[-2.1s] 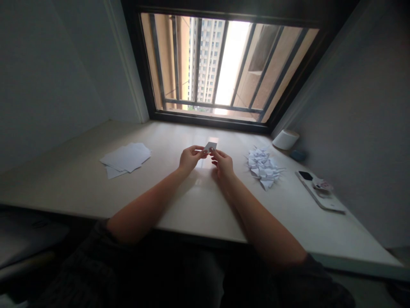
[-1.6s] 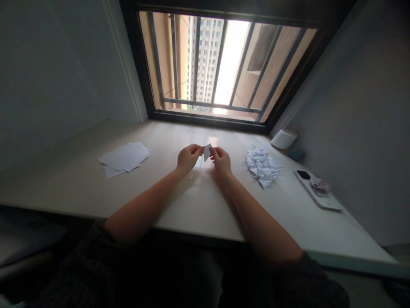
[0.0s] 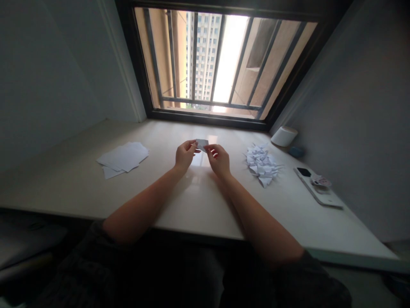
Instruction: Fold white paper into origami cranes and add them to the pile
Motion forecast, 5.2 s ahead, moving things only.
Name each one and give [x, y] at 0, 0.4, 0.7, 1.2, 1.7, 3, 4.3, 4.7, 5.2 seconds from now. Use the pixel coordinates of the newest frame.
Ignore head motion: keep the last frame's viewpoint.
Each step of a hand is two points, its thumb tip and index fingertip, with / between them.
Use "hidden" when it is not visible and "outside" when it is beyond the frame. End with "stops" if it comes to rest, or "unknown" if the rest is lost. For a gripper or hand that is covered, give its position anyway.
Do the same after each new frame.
left hand: [199, 142]/[199, 142] [196, 142]/[197, 144] [197, 141]/[198, 144] [205, 146]/[200, 138] [206, 146]/[199, 138] [206, 146]/[205, 140] stops

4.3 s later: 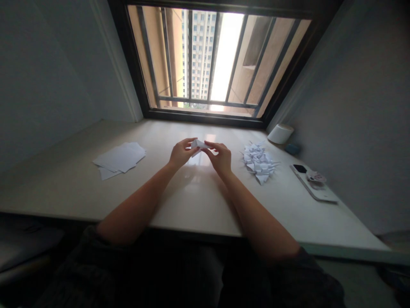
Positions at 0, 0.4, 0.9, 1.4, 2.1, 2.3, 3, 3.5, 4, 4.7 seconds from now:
left hand: [201, 148]/[198, 139] [202, 148]/[199, 140] [200, 148]/[199, 141] [200, 147]/[197, 138] [199, 147]/[198, 140] [199, 147]/[198, 140] [200, 145]/[198, 138] [202, 149]/[202, 144] [204, 152]/[206, 140] [202, 146]/[203, 141]

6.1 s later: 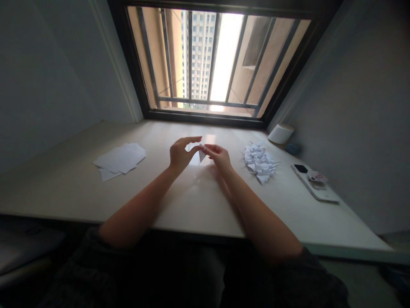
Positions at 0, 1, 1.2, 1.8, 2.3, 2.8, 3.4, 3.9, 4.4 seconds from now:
left hand: [203, 146]/[202, 139] [205, 148]/[205, 147] [206, 150]/[202, 136] [205, 149]/[205, 146] stops

